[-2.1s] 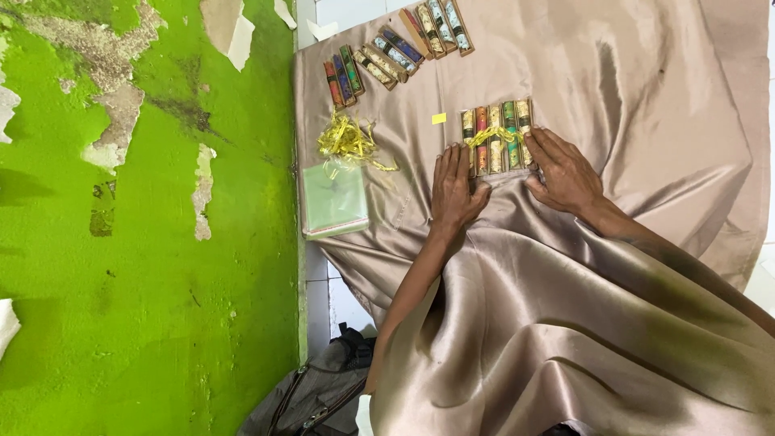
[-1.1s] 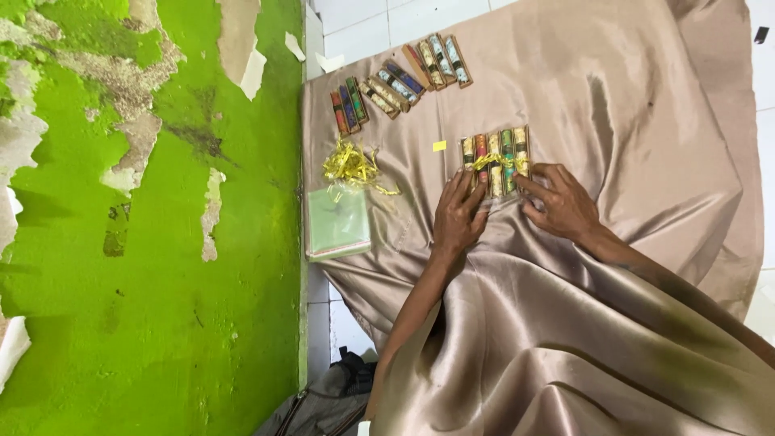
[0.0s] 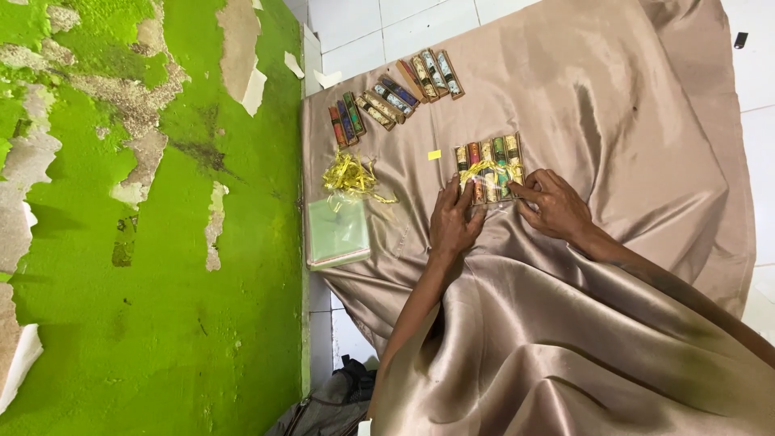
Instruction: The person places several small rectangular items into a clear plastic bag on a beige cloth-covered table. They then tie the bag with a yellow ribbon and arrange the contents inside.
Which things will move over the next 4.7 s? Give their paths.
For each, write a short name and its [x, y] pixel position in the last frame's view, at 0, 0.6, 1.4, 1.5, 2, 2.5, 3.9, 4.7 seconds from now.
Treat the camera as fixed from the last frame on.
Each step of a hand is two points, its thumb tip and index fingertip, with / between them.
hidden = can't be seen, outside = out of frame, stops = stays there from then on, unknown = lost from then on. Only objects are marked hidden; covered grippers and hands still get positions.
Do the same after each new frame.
left hand: [484, 209]/[471, 181] [479, 206]/[470, 184] [481, 207]/[469, 186] [480, 206]/[470, 185] [479, 206]/[470, 186] [476, 207]/[476, 204] [501, 230]/[489, 190] [503, 228]/[485, 194]
right hand: [520, 202]/[509, 188] [527, 199]/[515, 190] [525, 198]/[515, 189] [525, 198]/[514, 188] [526, 198]/[515, 188] [531, 199]/[530, 196] [489, 235]/[487, 185] [506, 229]/[501, 183]

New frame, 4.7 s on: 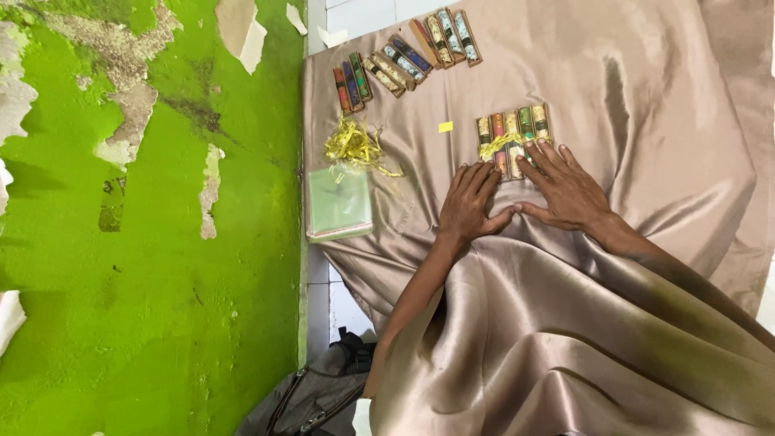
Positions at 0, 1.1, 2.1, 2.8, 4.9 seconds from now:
right hand: [517, 210]/[517, 162] [517, 211]/[510, 171] [518, 203]/[510, 172] [518, 203]/[510, 173] outside

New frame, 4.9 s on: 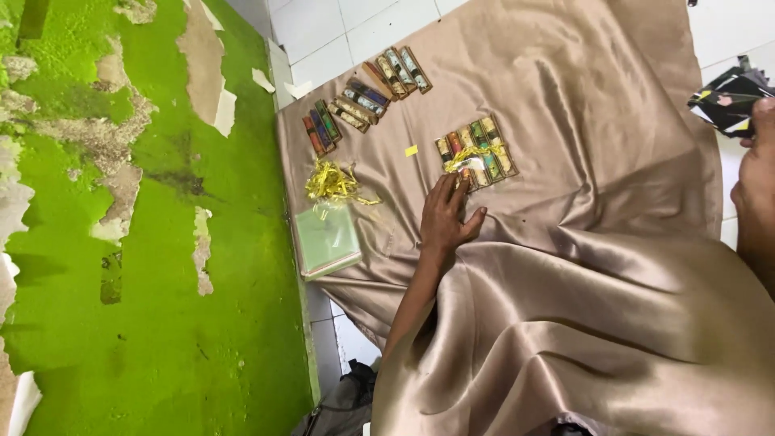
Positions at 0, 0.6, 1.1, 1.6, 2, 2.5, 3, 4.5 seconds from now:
clear bag of black tags: [731, 102] [571, 112] [468, 156] [462, 173] [458, 185] [458, 189] [448, 192] [337, 223]
single black tag: hidden hidden hidden hidden hidden hidden [458, 163] [531, 143]
left hand: [483, 209]/[467, 176] [478, 194]/[472, 176] [468, 168]/[463, 190] [451, 186]/[457, 204] [447, 196]/[449, 181] [451, 200]/[446, 186] [432, 200]/[430, 194] [494, 200]/[470, 158]
right hand: [768, 101]/[765, 93] [588, 109]/[590, 100] [512, 77]/[517, 67] [460, 121]/[464, 100] [475, 147]/[484, 155] [468, 180]/[472, 175] [467, 154]/[467, 160] [536, 139]/[533, 125]

